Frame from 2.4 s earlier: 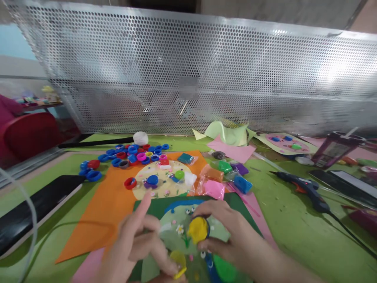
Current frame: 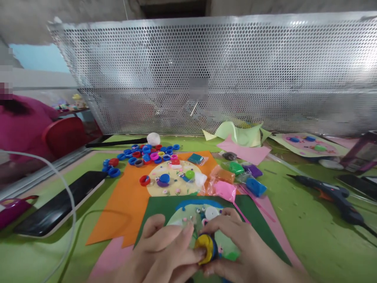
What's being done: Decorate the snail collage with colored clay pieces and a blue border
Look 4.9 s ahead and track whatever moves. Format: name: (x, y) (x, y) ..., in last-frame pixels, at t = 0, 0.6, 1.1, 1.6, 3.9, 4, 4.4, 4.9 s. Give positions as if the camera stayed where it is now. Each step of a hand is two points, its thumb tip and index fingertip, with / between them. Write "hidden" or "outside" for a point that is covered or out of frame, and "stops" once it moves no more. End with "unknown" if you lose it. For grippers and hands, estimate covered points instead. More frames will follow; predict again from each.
blue bottle cap filled with yellow clay: (206, 248) (210, 240) (209, 252) (211, 247) hidden hidden (137, 195) (137, 195)
small piece of yellow clay: hidden (194, 250) (195, 243) (195, 238) (148, 191) (147, 194) (169, 208) hidden
right hand: (200, 269)/(202, 238) (207, 264)/(207, 232) outside/(206, 245) (206, 280)/(211, 242) unknown

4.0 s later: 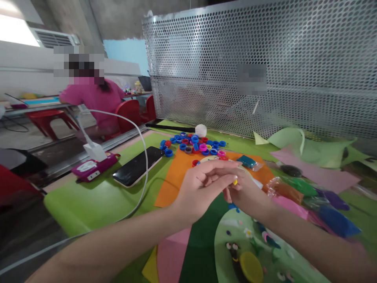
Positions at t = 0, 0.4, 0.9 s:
small piece of yellow clay: (235, 182) (243, 203) hidden
left hand: (239, 179)/(241, 167) (251, 211)/(252, 183) (306, 267)/(306, 236)
right hand: (223, 181)/(215, 189) (276, 224)/(262, 220) (281, 262)/(295, 274)

